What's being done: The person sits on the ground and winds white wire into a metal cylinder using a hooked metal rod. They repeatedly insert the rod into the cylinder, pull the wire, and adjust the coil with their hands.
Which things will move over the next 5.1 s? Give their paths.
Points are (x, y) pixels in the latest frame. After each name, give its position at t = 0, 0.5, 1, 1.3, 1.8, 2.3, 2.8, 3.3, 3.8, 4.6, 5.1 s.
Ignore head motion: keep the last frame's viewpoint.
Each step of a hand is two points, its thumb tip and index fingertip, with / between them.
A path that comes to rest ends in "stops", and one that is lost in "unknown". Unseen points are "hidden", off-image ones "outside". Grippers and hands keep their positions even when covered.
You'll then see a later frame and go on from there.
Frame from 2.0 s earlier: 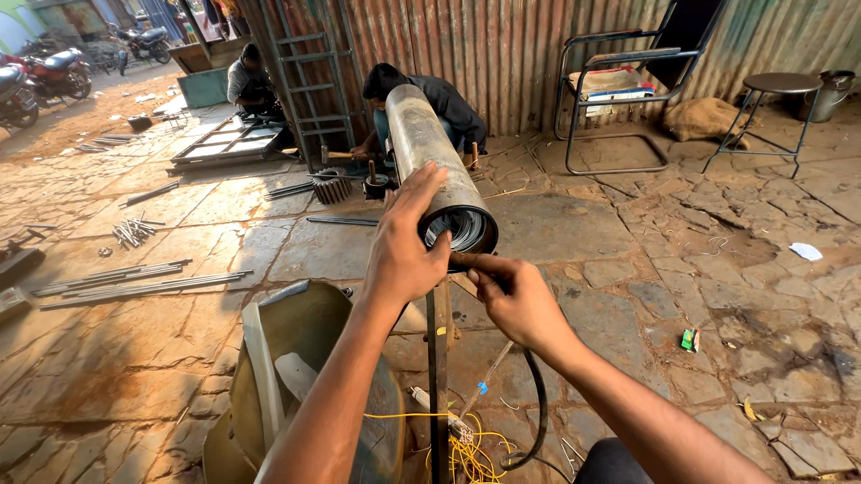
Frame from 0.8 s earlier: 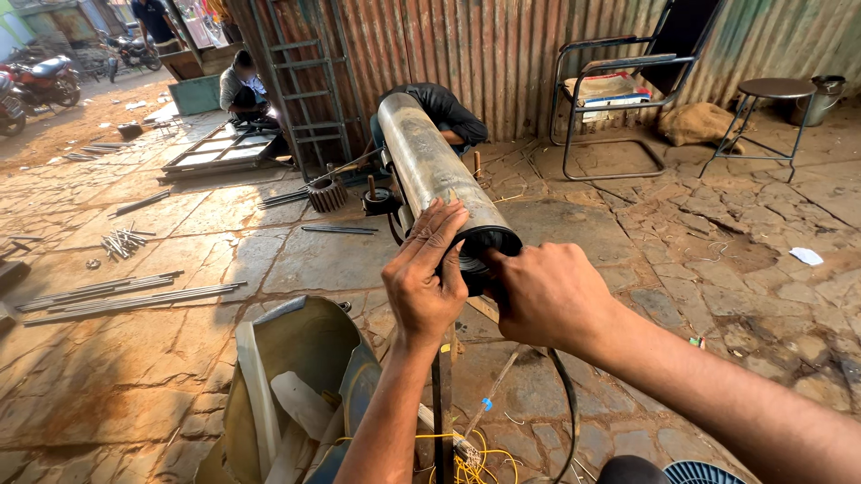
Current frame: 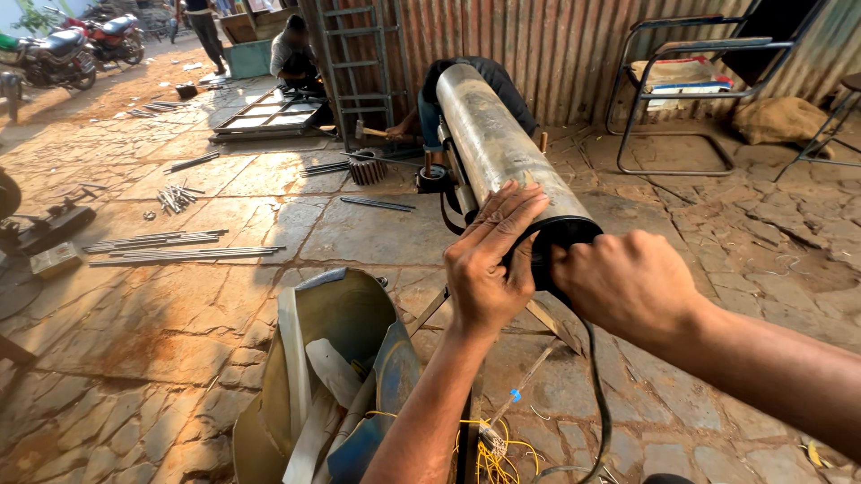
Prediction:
black cable: (597, 379) (595, 381) (599, 385) (591, 382) (609, 424) outside outside (650, 434) (689, 441) (646, 425) (695, 457)
left hand: (528, 227)/(539, 198) (523, 228)/(534, 194) (527, 226)/(540, 190) (524, 223)/(535, 193) (520, 223)/(531, 192) (518, 229)/(529, 197) (529, 245)/(544, 203) (531, 244)/(560, 193) (536, 251)/(558, 197) (561, 266)/(518, 193) (562, 259)/(491, 198)
right hand: (582, 271)/(586, 265) (570, 296)/(551, 258) (579, 299)/(547, 254) (586, 295)/(554, 255) (556, 327)/(561, 282) (577, 315)/(552, 278) (592, 308)/(564, 279) (596, 296)/(588, 277) (593, 274)/(600, 284) (619, 315)/(617, 299) (618, 288)/(623, 286)

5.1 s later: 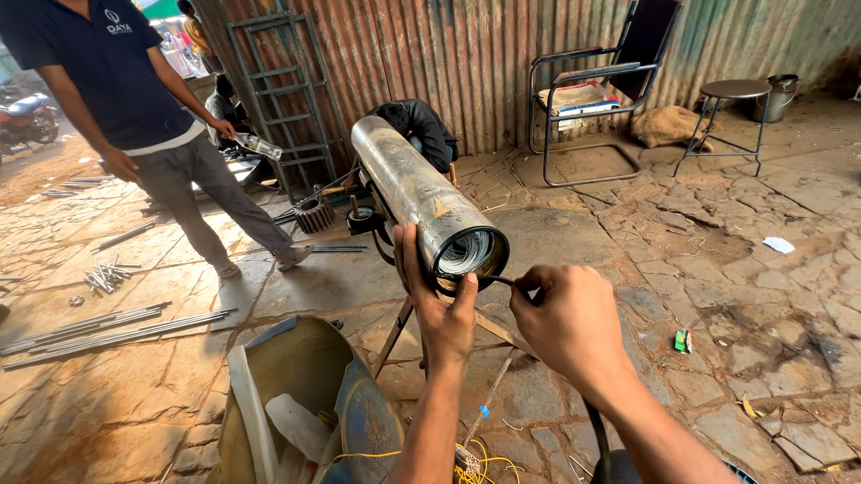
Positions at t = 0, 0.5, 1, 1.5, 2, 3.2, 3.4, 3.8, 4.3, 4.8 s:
black cable: (596, 423) (601, 380) (639, 395) (617, 380) (617, 403) (558, 419) (567, 425) (571, 424) (584, 417) (596, 387)
left hand: (473, 274)/(404, 230) (477, 268)/(411, 250) (469, 266)/(401, 243) (480, 259)/(405, 236) (456, 263)/(439, 231) (449, 262)/(405, 229) (448, 254)/(443, 218) (449, 244)/(462, 224) (451, 242)/(462, 222) (437, 273)/(385, 243)
right hand: (518, 291)/(525, 289) (510, 270)/(521, 270) (509, 285)/(532, 298) (492, 262)/(511, 254) (506, 269)/(527, 276) (482, 300)/(485, 278) (482, 307)/(484, 288) (481, 293)/(485, 291) (487, 296)/(496, 304) (470, 281)/(490, 280)

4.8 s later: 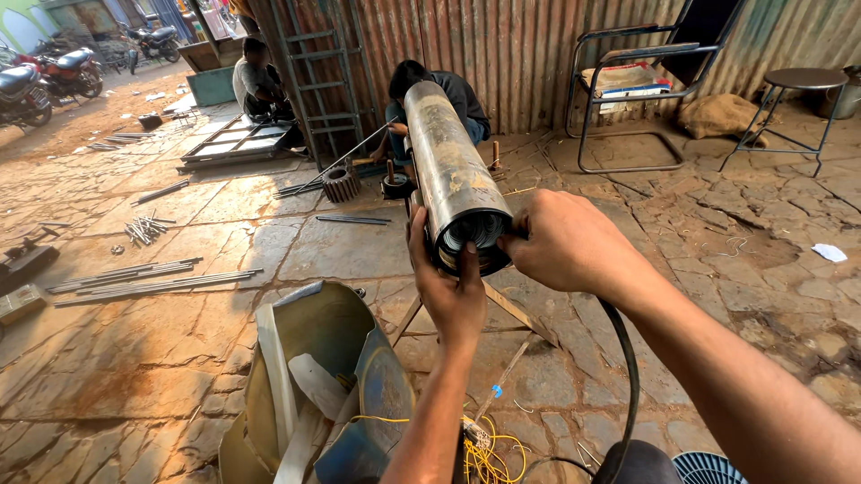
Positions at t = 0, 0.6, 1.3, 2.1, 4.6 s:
black cable: (631, 363) (586, 367) (547, 324) (433, 396) (508, 301)
left hand: (472, 238)/(422, 203) (466, 246)/(413, 219) (556, 324)/(524, 289) (460, 273)/(467, 227) (503, 254)/(517, 249)
right hand: (507, 248)/(526, 249) (504, 253)/(520, 251) (481, 240)/(501, 250) (491, 235)/(480, 202) outside

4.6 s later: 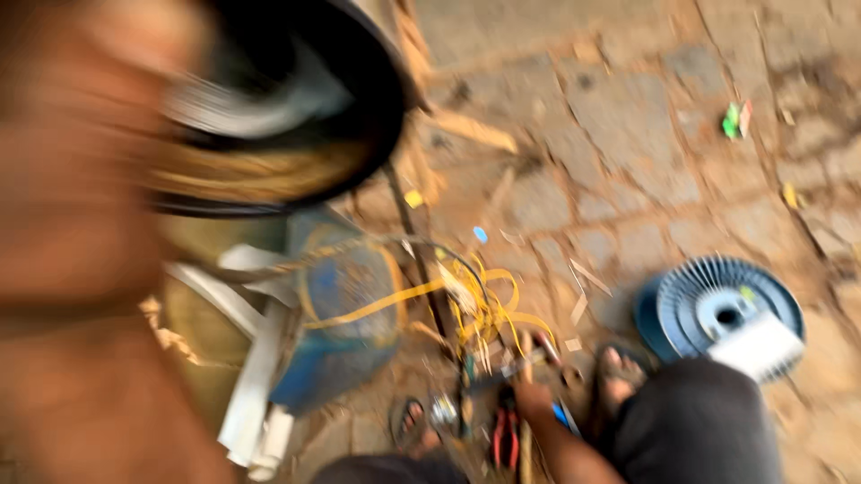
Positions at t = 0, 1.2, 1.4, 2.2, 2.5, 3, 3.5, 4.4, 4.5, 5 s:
black cable: (323, 251) (207, 435) (198, 445) (249, 399) (255, 386) (252, 368) (282, 392) (270, 434) (259, 435) (242, 442)

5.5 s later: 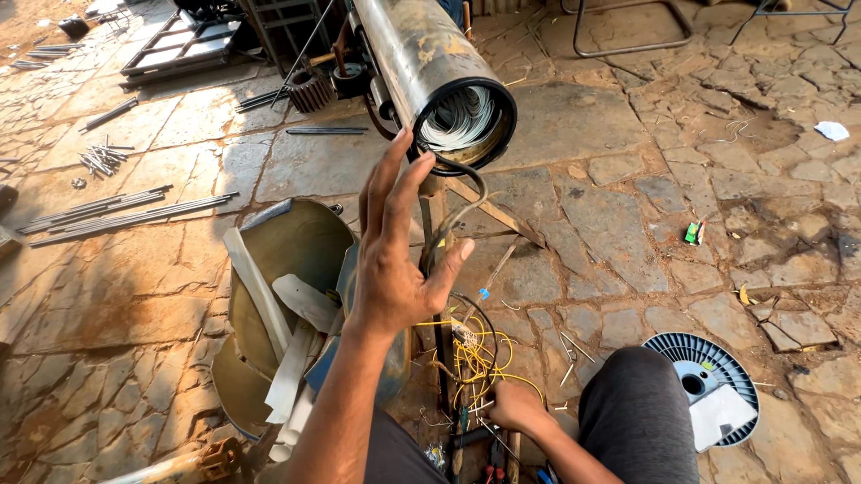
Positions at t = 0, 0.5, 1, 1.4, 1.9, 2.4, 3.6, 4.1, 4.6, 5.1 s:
thin blue-tipped wire tool: hidden hidden hidden (428, 448) (513, 416) (562, 377) hidden hidden hidden (651, 248)
short white wire loop: hidden hidden hidden hidden hidden hidden hidden (484, 1) outside (599, 300)
left hand: (472, 238)/(425, 155) (382, 294)/(349, 265) (364, 353)/(357, 342) (370, 373)/(374, 369) (492, 430)/(489, 429) (465, 409)/(470, 411) (555, 27)/(490, 3) outside outside (579, 313)/(573, 323)
right hand: (491, 408)/(494, 398) (520, 367)/(525, 372) (440, 442)/(438, 429) (428, 465)/(423, 465) (525, 426)/(508, 401) (553, 390)/(541, 369) (556, 273)/(550, 271) (542, 263)/(533, 261) (552, 241)/(547, 242) (637, 259)/(606, 237)

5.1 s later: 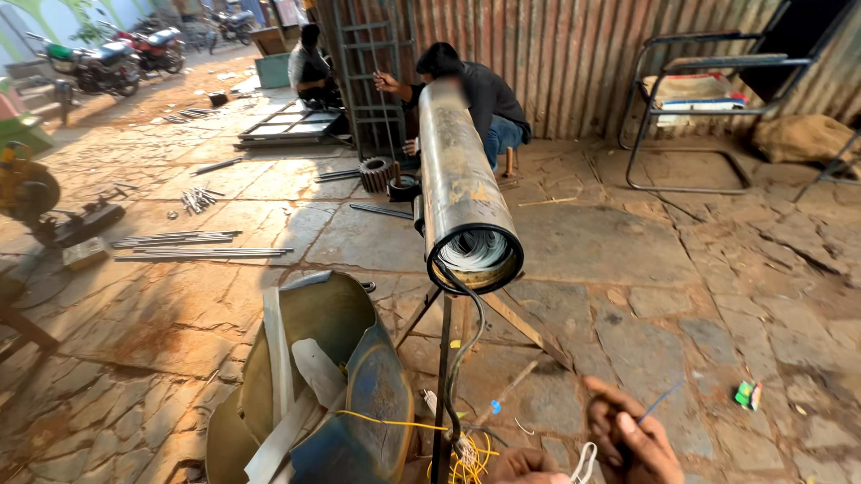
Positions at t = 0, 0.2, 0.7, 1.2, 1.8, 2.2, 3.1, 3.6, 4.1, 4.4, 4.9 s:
black cable: (453, 372) (453, 372) (453, 372) (433, 375) (492, 414) (477, 346) (462, 362) (493, 328) (542, 421) (526, 444) (484, 344)
thin blue-tipped wire tool: (643, 417) (613, 483) outside (407, 462) (461, 366) (454, 388) (505, 353) (485, 374) (515, 292) (506, 315) (489, 367)
short white wire loop: (584, 464) outside (452, 474) (401, 322) (424, 294) (440, 284) (441, 272) (448, 281) (449, 295) (450, 291) (443, 285)
left hand: (560, 474)/outside outside (413, 479)/(417, 463) (380, 357)/(383, 332) (419, 315)/(416, 297) (435, 300)/(433, 285) (444, 289)/(440, 281) (445, 302)/(441, 285) (441, 333)/(441, 307) (439, 315)/(440, 297) (439, 313)/(436, 290)
right hand: (625, 426)/(596, 391) outside/(536, 471) (484, 472)/(479, 466) (407, 400)/(446, 360) (466, 335)/(477, 310) (457, 359)/(470, 347) (507, 369)/(513, 344) (496, 340)/(512, 315) (502, 291)/(508, 276) (495, 311)/(503, 288) (485, 371)/(495, 320)

